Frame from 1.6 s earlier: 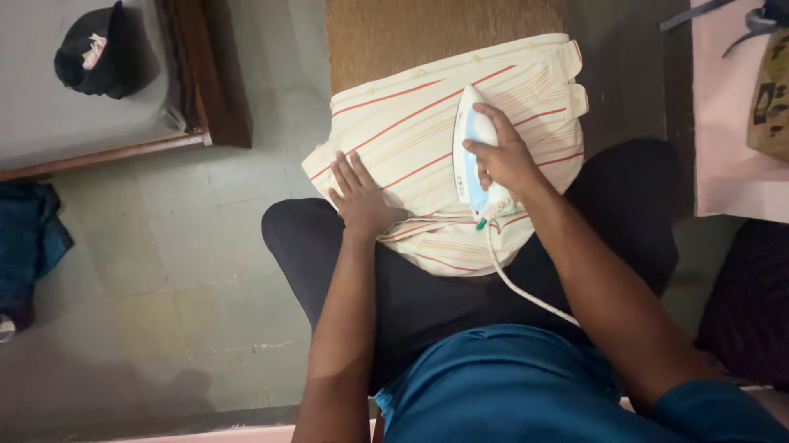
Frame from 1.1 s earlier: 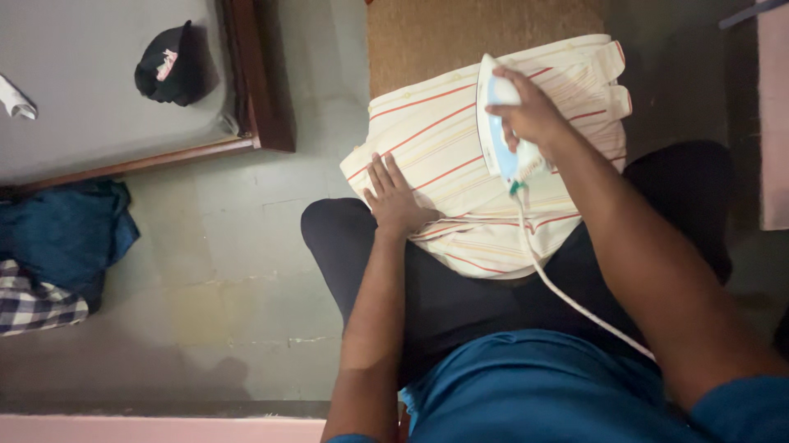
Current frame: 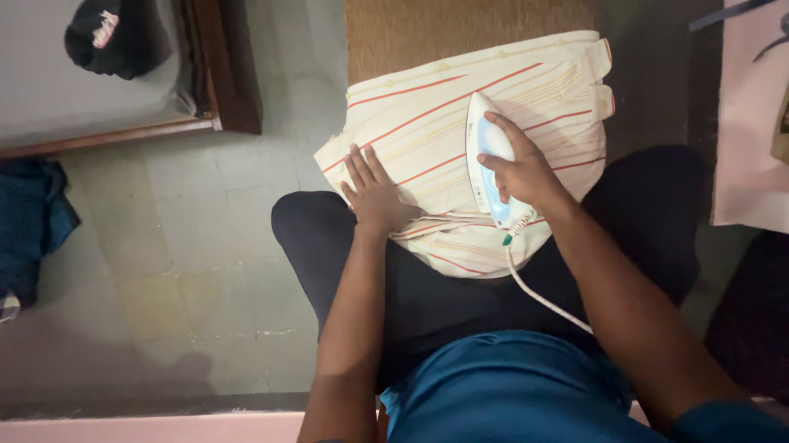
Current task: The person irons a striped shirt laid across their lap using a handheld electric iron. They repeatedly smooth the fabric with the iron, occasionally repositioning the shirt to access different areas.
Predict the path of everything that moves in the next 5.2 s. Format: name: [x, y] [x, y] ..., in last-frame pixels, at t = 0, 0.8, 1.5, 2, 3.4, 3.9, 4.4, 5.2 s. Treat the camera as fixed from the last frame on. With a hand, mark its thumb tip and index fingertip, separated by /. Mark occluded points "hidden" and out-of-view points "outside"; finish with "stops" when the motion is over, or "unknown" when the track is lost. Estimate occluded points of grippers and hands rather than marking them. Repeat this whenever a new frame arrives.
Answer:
white and blue electric iron: [494, 160] [496, 162] [508, 165] [518, 106] [505, 156] [484, 129] [450, 125] [444, 145]
left hand: [425, 214]/[362, 148] [424, 215]/[361, 149] [435, 203]/[363, 148] [435, 201]/[361, 148] [447, 222]/[415, 163] [423, 185]/[404, 171] [416, 186]/[375, 144] [407, 174]/[359, 141]
right hand: [480, 160]/[487, 114] [483, 161]/[490, 116] [499, 162]/[510, 120] [518, 75]/[536, 42] [491, 148]/[495, 110] [468, 122]/[480, 85] [429, 125]/[430, 87] [422, 138]/[425, 101]

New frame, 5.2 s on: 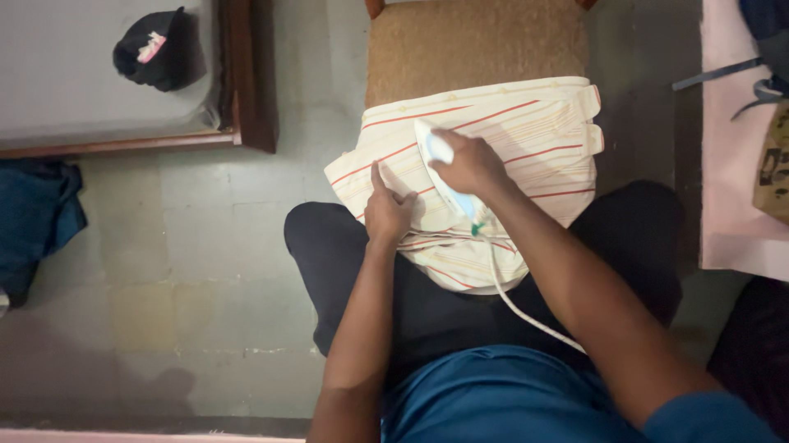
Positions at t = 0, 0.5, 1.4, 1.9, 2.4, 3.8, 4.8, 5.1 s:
white and blue electric iron: [452, 174] [472, 199] [487, 194] [495, 158] [525, 142] [532, 153] [557, 170] [550, 171]
left hand: [414, 198]/[370, 164] [415, 202]/[376, 168] [426, 205]/[376, 169] [425, 207]/[380, 170] [426, 205]/[379, 168] [429, 207]/[381, 172] stops
right hand: [432, 166]/[436, 131] [455, 199]/[457, 162] [476, 186]/[482, 151] [486, 142]/[493, 110] [529, 116]/[534, 90] [542, 125]/[553, 102] [585, 146]/[594, 130] [560, 154]/[578, 127]

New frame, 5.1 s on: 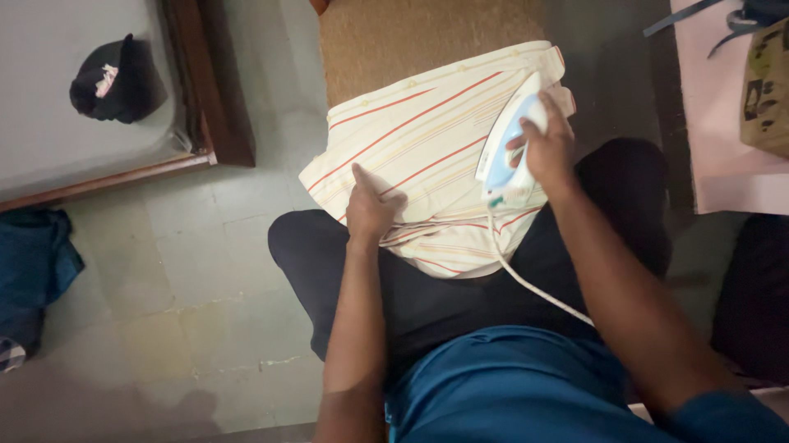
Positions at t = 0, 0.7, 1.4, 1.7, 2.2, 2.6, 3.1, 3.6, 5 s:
white and blue electric iron: [515, 139] [472, 130] [433, 161] [469, 186] [446, 199] [472, 200] [454, 199] [446, 177] [420, 159]
left hand: [405, 198]/[350, 165] [404, 201]/[349, 164] [385, 208]/[326, 177] [362, 208]/[311, 177] [339, 192]/[304, 170] [338, 178]/[302, 163] [367, 199]/[330, 170] [379, 205]/[336, 170] [390, 207]/[342, 161]
right hand: [523, 121]/[537, 90] [459, 126]/[472, 92] [403, 180]/[395, 152] [445, 214]/[431, 187] [427, 225]/[401, 210] [452, 232]/[430, 212] [436, 228]/[411, 208] [418, 197]/[408, 170] [400, 156]/[398, 127]

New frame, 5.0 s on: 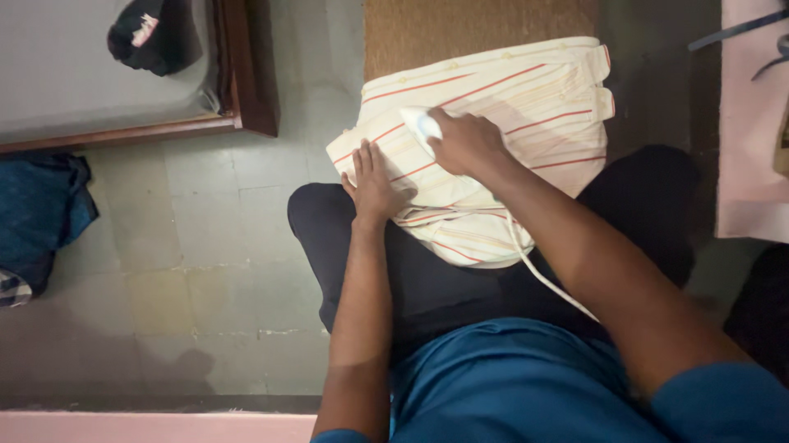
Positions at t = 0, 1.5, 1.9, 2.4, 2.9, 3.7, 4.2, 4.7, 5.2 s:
white and blue electric iron: [451, 148] [478, 120] [502, 176] [457, 130] [492, 176] [510, 167] [533, 146] [531, 113] [532, 156]
left hand: [414, 194]/[370, 143] [417, 198]/[371, 143] [424, 199]/[369, 146] [423, 199]/[366, 145] [425, 200]/[367, 145] [426, 208]/[365, 144] stops
right hand: [432, 142]/[433, 113] [467, 100]/[473, 67] [486, 175]/[484, 141] [436, 120]/[446, 88] [476, 175]/[473, 147] [496, 162]/[505, 127] [527, 129]/[545, 89] [529, 85]/[532, 59] [528, 139]/[532, 110]

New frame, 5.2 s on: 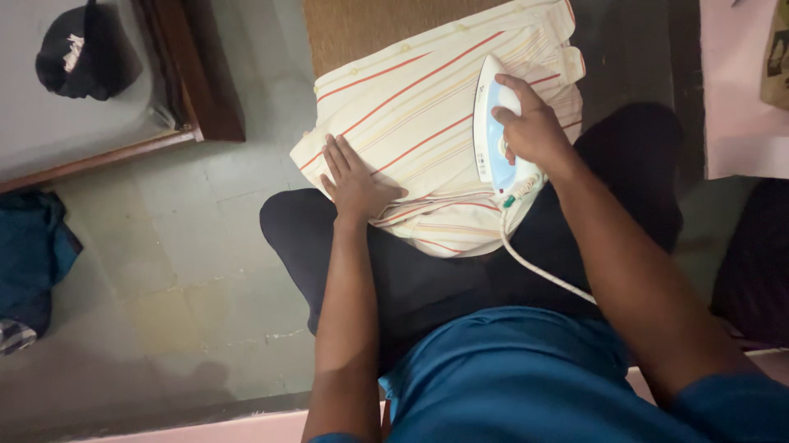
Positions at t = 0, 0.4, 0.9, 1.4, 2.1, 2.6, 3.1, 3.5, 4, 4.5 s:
white and blue electric iron: [503, 130] [495, 97] [496, 115] [490, 118] [488, 91] [486, 104] [492, 135] [459, 94] [479, 150] [445, 96]
right hand: [496, 113]/[497, 80] [491, 65]/[500, 35] [492, 89]/[501, 56] [486, 89]/[499, 60] [479, 61]/[487, 30] [475, 75]/[481, 40] [472, 121]/[473, 85] [431, 71]/[433, 41] [453, 145]/[457, 104] [425, 79]/[430, 44]

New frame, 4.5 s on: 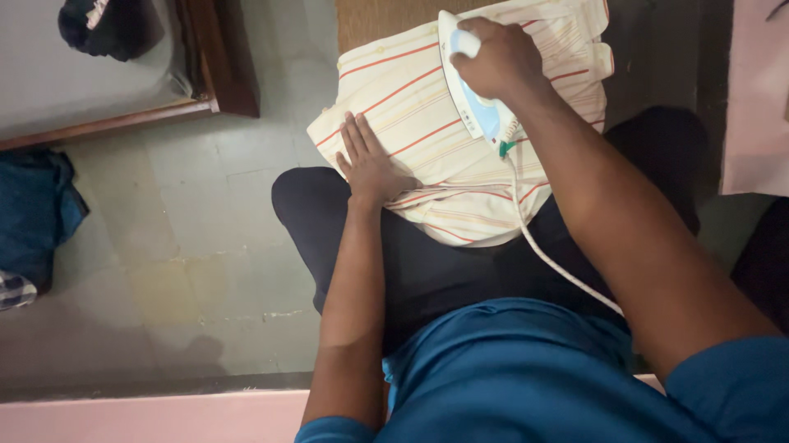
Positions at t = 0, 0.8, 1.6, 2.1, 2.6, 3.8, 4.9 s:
white and blue electric iron: [475, 81] [438, 103] [417, 122] [454, 159] [476, 151] [497, 116] [488, 131]
left hand: [420, 186]/[355, 117] [416, 186]/[353, 115] [407, 188]/[339, 129] [394, 195]/[332, 151] [387, 203]/[333, 154] [369, 176]/[333, 127] [432, 171]/[365, 110]
right hand: [456, 61]/[464, 26] [411, 94]/[417, 64] [376, 132]/[368, 107] [418, 192]/[399, 170] [457, 185]/[426, 178] [488, 111]/[474, 74] [482, 129]/[493, 98]

